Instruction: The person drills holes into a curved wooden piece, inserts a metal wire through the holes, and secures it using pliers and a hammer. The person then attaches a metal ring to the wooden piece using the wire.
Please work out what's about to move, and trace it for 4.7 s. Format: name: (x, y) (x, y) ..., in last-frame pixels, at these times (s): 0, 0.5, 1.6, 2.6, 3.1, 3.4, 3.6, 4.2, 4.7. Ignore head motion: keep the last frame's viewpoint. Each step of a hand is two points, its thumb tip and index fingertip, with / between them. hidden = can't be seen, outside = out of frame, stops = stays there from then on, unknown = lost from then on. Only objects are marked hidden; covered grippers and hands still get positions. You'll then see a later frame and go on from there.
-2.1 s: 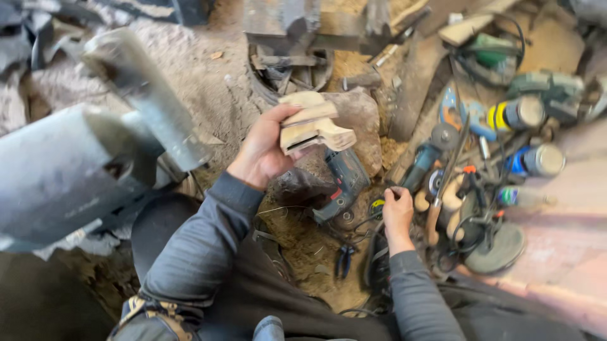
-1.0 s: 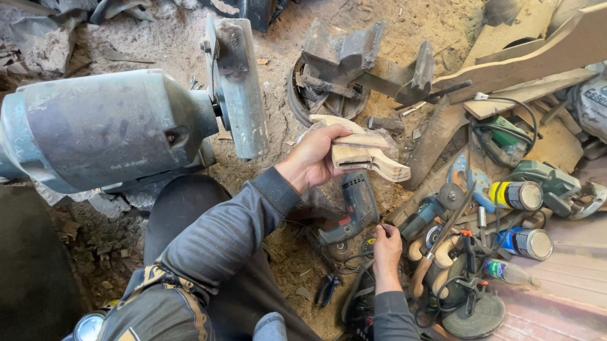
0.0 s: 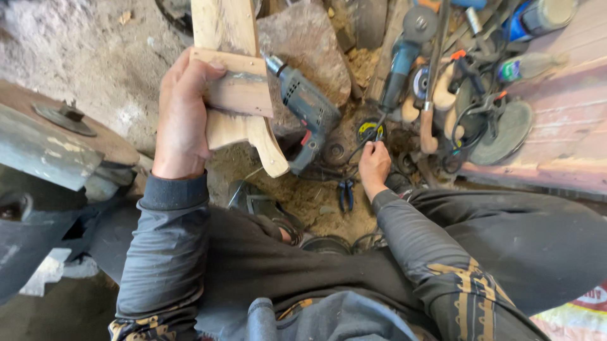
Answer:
curved wooden sheath: (230, 62) (195, 47) (270, 17) outside outside outside outside outside (260, 1)
gray electric drill with red label: (308, 106) (308, 106) (325, 96) (400, 160) (400, 152) (400, 152) (398, 150) (391, 144) (384, 143)
left hand: (210, 67)/(224, 48) (166, 33)/(192, 39) (229, 53)/(300, 61) (185, 35)/(255, 20) outside/(272, 20) (205, 1)/(275, 22) (221, 9)/(283, 26) (227, 14)/(286, 31) (223, 16)/(286, 37)
right hand: (368, 138)/(370, 143) (311, 169)/(309, 164) (333, 113)/(322, 112) (434, 234)/(417, 199) (443, 229)/(422, 198) (444, 228)/(422, 198) (444, 223)/(420, 196) (429, 214)/(410, 195) (423, 216)/(405, 199)

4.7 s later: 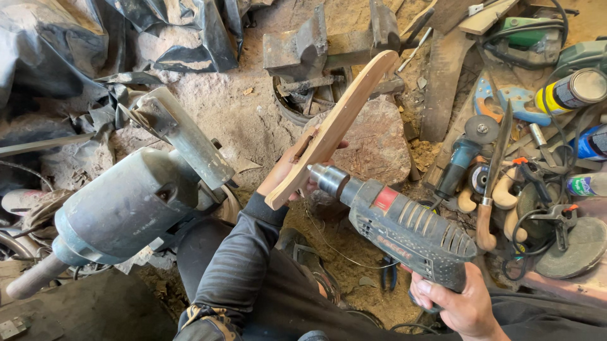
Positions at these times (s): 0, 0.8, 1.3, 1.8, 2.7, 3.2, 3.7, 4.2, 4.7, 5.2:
curved wooden sheath: (335, 125) (291, 108) (293, 74) (298, 105) (280, 100) (305, 116) (313, 114) (333, 129) (379, 147) (385, 160)
gray electric drill with red label: (408, 227) (451, 190) (403, 162) (398, 162) (400, 168) stops
thin curved metal wire: (341, 255) (341, 255) (341, 255) (341, 255) hidden hidden (354, 263) (378, 249) (368, 258) (341, 160)
left hand: (313, 130)/(345, 144) (272, 114)/(293, 125) (295, 114)/(287, 110) (293, 116)/(280, 104) (273, 100)/(256, 80) (292, 116)/(282, 98) (298, 126)/(294, 109) (315, 129)/(350, 144) (354, 149)/(397, 163) (363, 158)/(404, 176)
right hand: (422, 285)/(412, 270) (457, 244)/(438, 225) (404, 184)/(394, 181) (393, 182)/(385, 186) (301, 210)/(307, 209) (382, 221)/(393, 233) (403, 234)/(402, 232) (445, 240)/(418, 234) (422, 223)/(407, 217) (388, 223)/(382, 212)

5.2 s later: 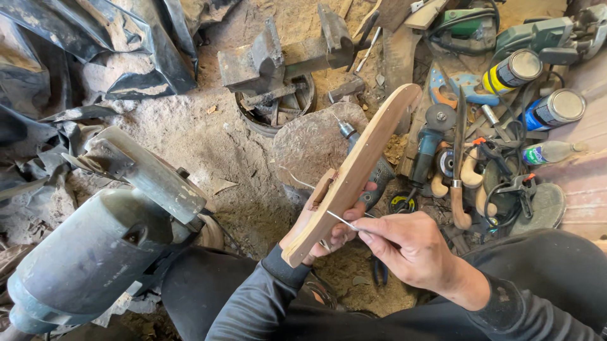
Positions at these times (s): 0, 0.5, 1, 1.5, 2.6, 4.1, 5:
curved wooden sheath: (353, 172) (356, 178) (343, 171) (352, 180) (374, 144) (359, 132) (350, 142)
thin curved metal wire: (308, 186) (366, 211) (335, 256) (347, 244) (408, 78) hidden (281, 233)
left hand: (331, 173)/(374, 185) (334, 182)/(377, 191) (323, 172)/(359, 184) (331, 178)/(366, 190) (349, 140)/(381, 158) (325, 150)/(347, 159) (318, 157)/(335, 155)
right hand: (364, 236)/(357, 226) (369, 246)/(360, 235) (365, 248)/(355, 242) (370, 260)/(360, 244) (395, 232)/(385, 215) (366, 216)/(357, 215) (364, 222)/(354, 217)

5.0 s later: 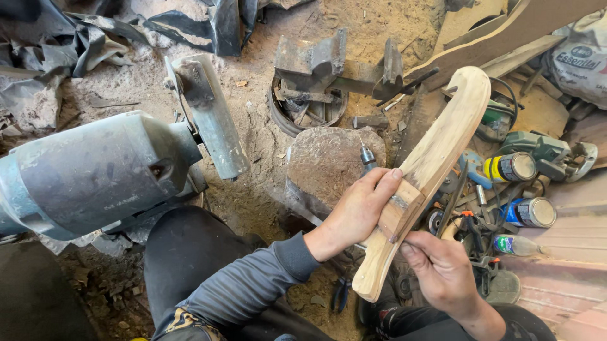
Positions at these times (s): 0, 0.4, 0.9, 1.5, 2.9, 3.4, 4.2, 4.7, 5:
curved wooden sheath: (427, 170) (427, 173) (425, 175) (427, 175) (340, 119) (328, 106) (316, 106) (312, 104) (309, 106)
thin curved metal wire: (327, 227) (310, 224) (341, 178) hidden (381, 180) (404, 192) (425, 207) (429, 204) (425, 201)
blue-handled cutting pliers: (340, 294) (340, 294) (340, 294) (340, 294) (344, 283) (327, 306) (330, 289) (334, 286) (336, 283)
left hand: (396, 172)/(398, 177) (395, 175)/(399, 179) (396, 178)/(399, 182) (397, 176)/(400, 183) (342, 142)/(359, 123) (346, 142)/(369, 121) (364, 155)/(394, 132) (365, 161)/(398, 135) (363, 158)/(391, 135)
right hand: (404, 247)/(395, 239) (406, 250)/(394, 241) (403, 251)/(402, 239) (403, 248)/(398, 243) (339, 281)/(356, 282) (356, 305)/(360, 325) (398, 298)/(380, 320) (397, 290)/(380, 311) (397, 288)/(369, 284)

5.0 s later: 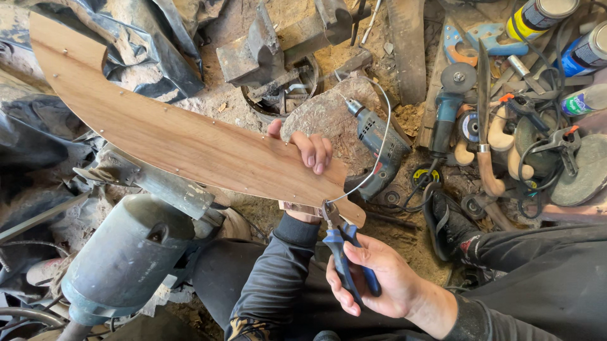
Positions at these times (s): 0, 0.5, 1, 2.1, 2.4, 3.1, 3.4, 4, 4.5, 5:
curved wooden sheath: (185, 145) (197, 141) (237, 107) (340, 125) (347, 121) (366, 115) (367, 118) (368, 124) (365, 121) (353, 132)
thin curved metal wire: (387, 135) (398, 142) (378, 205) stops
blue-handled cutting pliers: (344, 248) (348, 246) (372, 263) (383, 236) stops
left hand: (267, 151)/(278, 118) (274, 148)/(284, 115) (247, 159)/(285, 95) (328, 135)/(350, 120) (336, 139)/(354, 137) (357, 131)/(371, 129) (358, 134)/(371, 134) (360, 141)/(370, 137) (361, 142)/(370, 140) (343, 129)/(354, 119)
right hand: (355, 242)/(334, 249) (362, 235)/(344, 264) (369, 274)/(383, 259) (456, 195)/(453, 171) (465, 187)/(452, 186) (483, 170)/(473, 164) (482, 174)/(470, 169) (465, 182)/(448, 181) (458, 183)/(441, 177) (436, 205)/(435, 188)

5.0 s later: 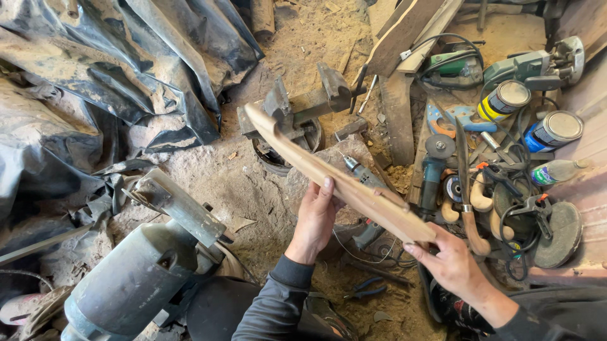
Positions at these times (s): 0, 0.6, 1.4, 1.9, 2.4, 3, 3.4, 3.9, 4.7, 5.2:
curved wooden sheath: (337, 182) (315, 181) (292, 175) (321, 187) (334, 188) (320, 181) (371, 197) (389, 242) stops
gray electric drill with red label: (372, 182) (372, 182) (377, 192) (383, 198) (383, 195) (469, 170) (486, 167) (431, 165) (408, 159) (410, 159)
left hand: (327, 177)/(338, 171) (317, 176)/(318, 170) (286, 169)/(311, 165) (312, 199)/(346, 179) (332, 206)/(346, 173) (331, 174)/(328, 153) (378, 185)/(383, 183) (395, 221)/(400, 225) (391, 219)/(395, 223) (392, 220)/(395, 223)
right hand: (409, 251)/(408, 235) (397, 279)/(400, 247) (381, 205)/(381, 212) (390, 207)/(384, 217) (388, 204)/(382, 207) (512, 228)/(498, 215) (523, 233)/(517, 224) (473, 215)/(467, 210) (452, 206)/(444, 200) (455, 204)/(447, 200)

